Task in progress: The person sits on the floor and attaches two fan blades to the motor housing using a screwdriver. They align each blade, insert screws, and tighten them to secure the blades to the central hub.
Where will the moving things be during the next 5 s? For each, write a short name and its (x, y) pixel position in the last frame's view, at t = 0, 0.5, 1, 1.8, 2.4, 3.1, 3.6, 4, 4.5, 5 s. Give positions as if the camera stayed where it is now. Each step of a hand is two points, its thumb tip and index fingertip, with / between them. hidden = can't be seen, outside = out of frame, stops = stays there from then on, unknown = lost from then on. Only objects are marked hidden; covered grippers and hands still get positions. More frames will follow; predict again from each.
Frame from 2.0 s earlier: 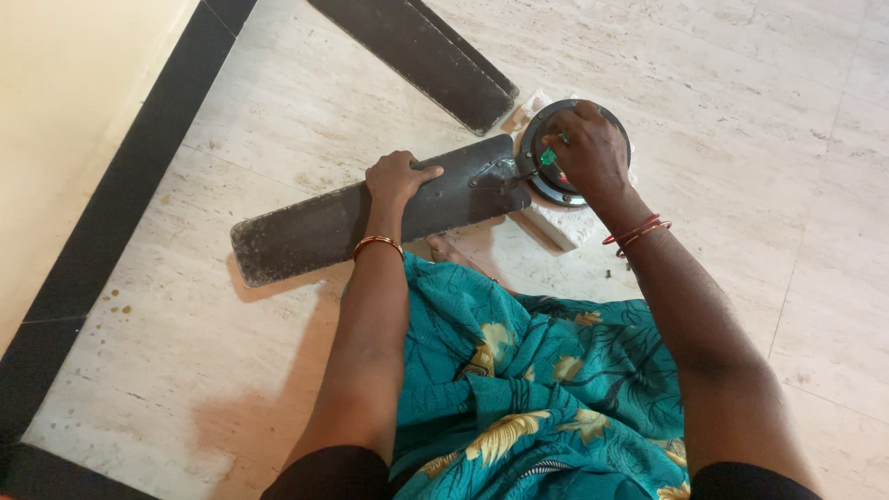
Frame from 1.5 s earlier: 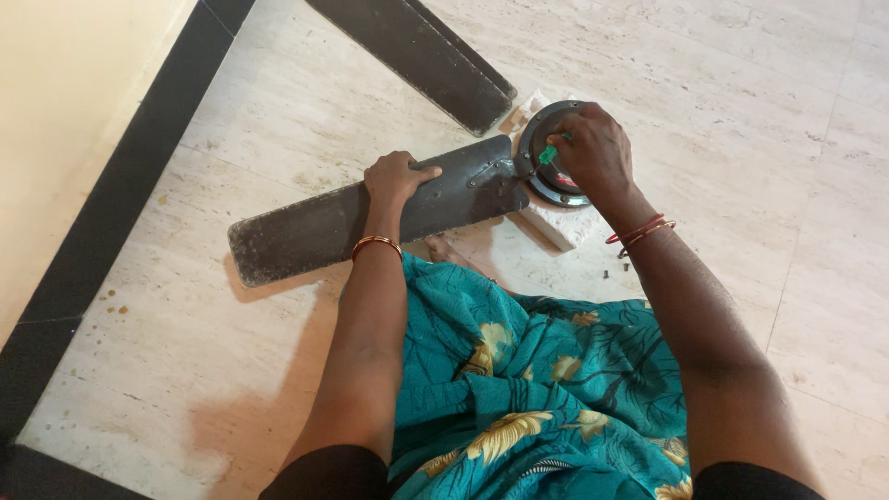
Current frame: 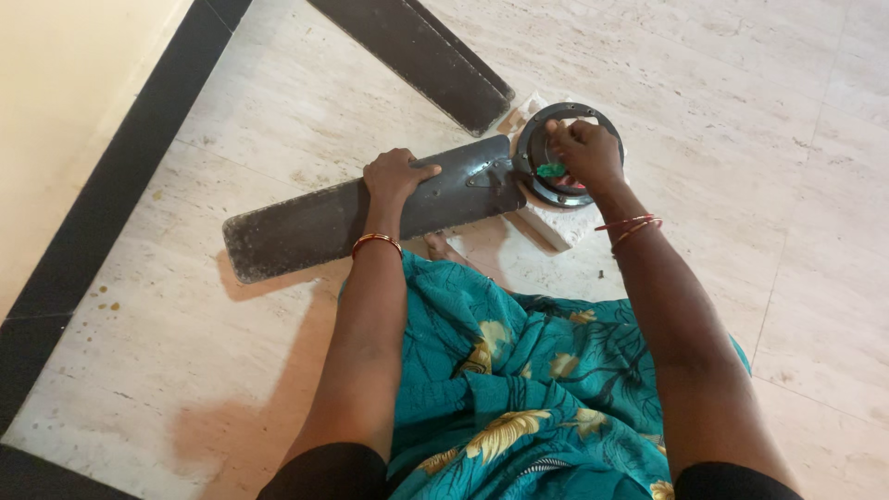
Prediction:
green-handled screwdriver: (550, 171) (495, 261) (519, 230) (566, 171) (567, 174) hidden hidden (545, 161) (546, 169) (553, 173)
right hand: (547, 129)/(556, 151) (512, 257)/(490, 235) (509, 249)/(503, 229) (576, 167)/(579, 159) (580, 164)/(582, 160) (555, 174)/(555, 176) (543, 166)/(554, 161) (549, 172)/(559, 166) (550, 173)/(554, 159) (561, 168)/(561, 167)

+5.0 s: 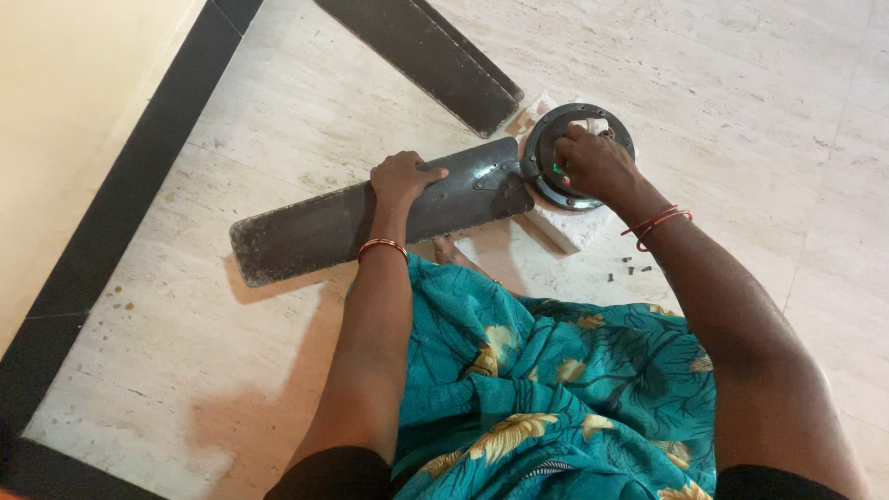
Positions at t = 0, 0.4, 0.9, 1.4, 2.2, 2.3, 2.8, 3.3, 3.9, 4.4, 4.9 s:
green-handled screwdriver: (558, 169) hidden hidden hidden (553, 165) (552, 165) (552, 166) (551, 164) (546, 159) (542, 154) (527, 164)
right hand: (566, 164)/(566, 163) (547, 161)/(547, 165) (562, 179)/(565, 185) (543, 185)/(549, 182) (565, 169)/(551, 158) (566, 167)/(550, 160) (564, 167)/(547, 159) (562, 168)/(546, 160) (540, 150)/(543, 147) (556, 152)/(551, 146) (539, 146)/(536, 125)

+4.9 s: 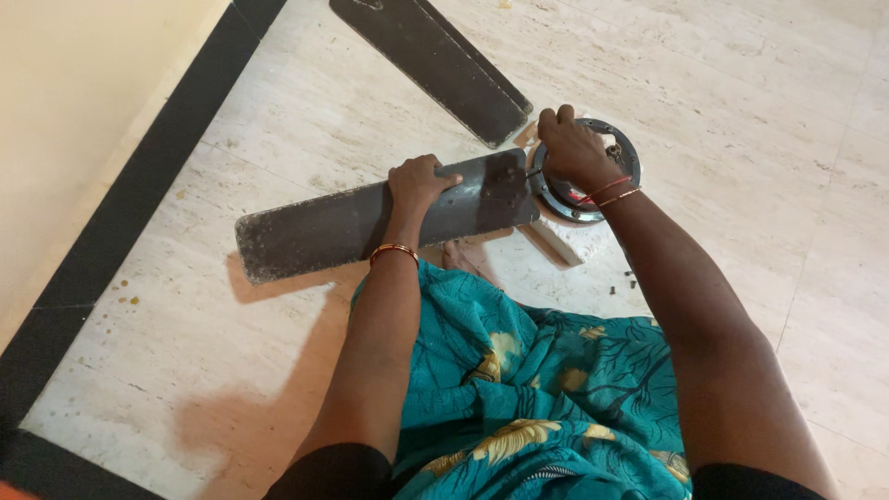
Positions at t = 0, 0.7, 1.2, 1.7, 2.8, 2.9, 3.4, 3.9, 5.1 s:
green-handled screwdriver: (539, 168) (541, 168) (570, 163) (683, 196) (655, 178) (650, 189) (644, 203) (629, 207) (661, 214)
dark brown fan blade: (386, 217) (387, 214) (392, 207) (387, 204) (389, 136) (395, 112) (416, 83) (447, 32) (627, 58)
round black fan motor housing: (586, 169) (586, 169) (586, 169) (586, 169) (587, 175) (584, 180) (579, 182) (569, 176) (568, 187)
white styrofoam block: (572, 236) (572, 236) (572, 236) (582, 220) (575, 226) (570, 234) (559, 234) (541, 226) (546, 232)
left hand: (462, 184)/(438, 171) (462, 183)/(438, 169) (456, 186)/(435, 153) (558, 256)/(528, 214) (535, 261)/(524, 193) (518, 237)/(515, 176) (520, 252)/(500, 210) (486, 226)/(490, 181) (528, 199)/(496, 172)
right hand: (552, 151)/(549, 130) (560, 151)/(564, 152) (574, 165)/(574, 158) (670, 201)/(663, 210) (646, 181)/(636, 194) (641, 194)/(630, 209) (635, 206)/(623, 221) (621, 210)/(610, 224) (652, 210)/(636, 218)

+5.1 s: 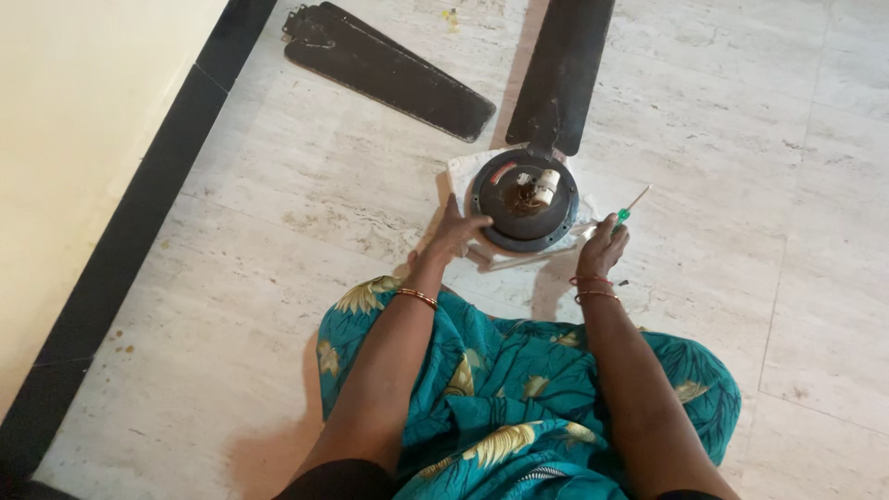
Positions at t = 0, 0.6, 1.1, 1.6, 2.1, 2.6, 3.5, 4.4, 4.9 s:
green-handled screwdriver: (625, 214) (612, 206) (679, 208) (599, 255) (579, 260) (575, 271) (557, 261) (562, 277) (588, 269)
dark brown fan blade: (564, 67) (600, 76) (563, 74) stops
dark brown fan blade: (389, 75) (389, 75) (389, 75) (389, 75) (389, 75) (389, 75) (378, 47) (358, 49) (315, 83)
round black fan motor housing: (524, 200) (535, 193) (508, 188) stops
left hand: (487, 216)/(457, 192) (477, 232)/(465, 184) (473, 320)/(463, 298) outside outside outside (425, 60)/(388, 85) (441, 85)/(377, 78) (358, 98)/(314, 96)
right hand: (614, 211)/(602, 220) (606, 212)/(599, 226) (661, 214)/(665, 210) (578, 274)/(593, 266) (579, 267)/(583, 264) (583, 290)/(589, 280) (563, 273)/(566, 275) (544, 264)/(558, 271) (577, 255)/(586, 252)

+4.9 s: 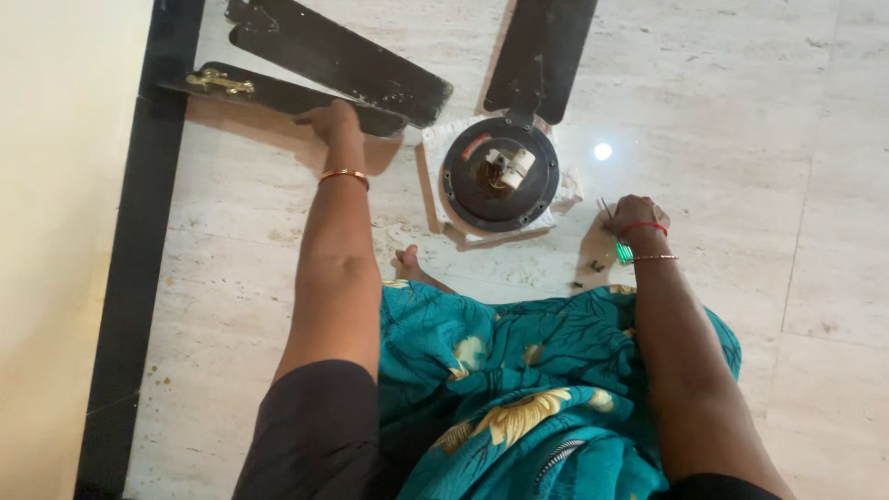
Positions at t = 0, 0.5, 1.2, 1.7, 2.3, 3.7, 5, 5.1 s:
green-handled screwdriver: (620, 243) (627, 219) (668, 245) stops
dark brown fan blade: (285, 99) (294, 129) (361, 413) (317, 492) (282, 272) (319, 222) (312, 200) (313, 202)
left hand: (334, 103)/(288, 111) (271, 154)/(265, 152) (326, 430)/(347, 371) outside/(294, 470) (406, 251)/(384, 235) (371, 202)/(366, 201) (365, 194)/(361, 191) (364, 194)/(360, 191)
right hand: (606, 228)/(617, 221) (579, 266)/(584, 268) (426, 290)/(439, 199) (381, 332)/(368, 320) (533, 171)/(532, 136) (649, 213)/(649, 198) (504, 169)/(495, 163) (502, 169)/(497, 161)

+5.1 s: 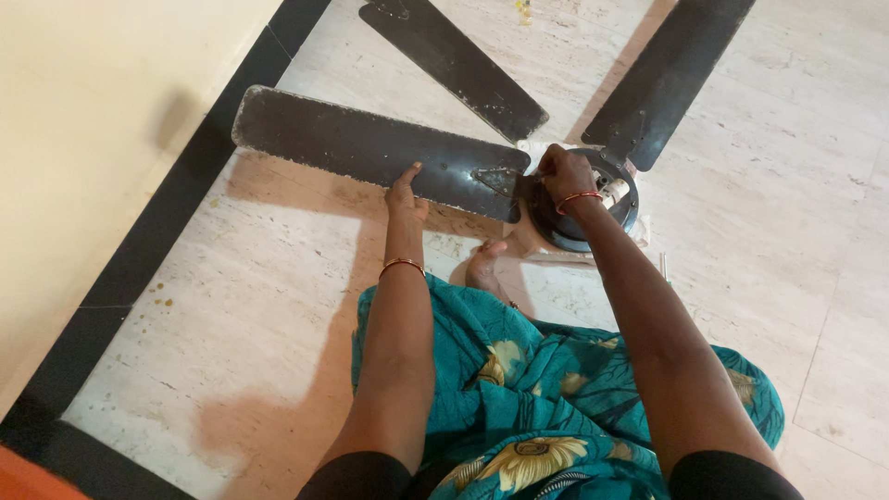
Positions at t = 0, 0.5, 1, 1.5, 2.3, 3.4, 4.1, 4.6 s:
left hand: (420, 164)/(412, 164) (422, 166)/(413, 165) (412, 160)/(410, 162) (406, 158)/(405, 164) stops
right hand: (547, 175)/(545, 167) (541, 175)/(540, 165) (541, 178)/(536, 174) (540, 181)/(535, 179) (537, 176)/(534, 174) (540, 182)/(532, 180) (538, 173)/(533, 169) (539, 180)/(540, 177)

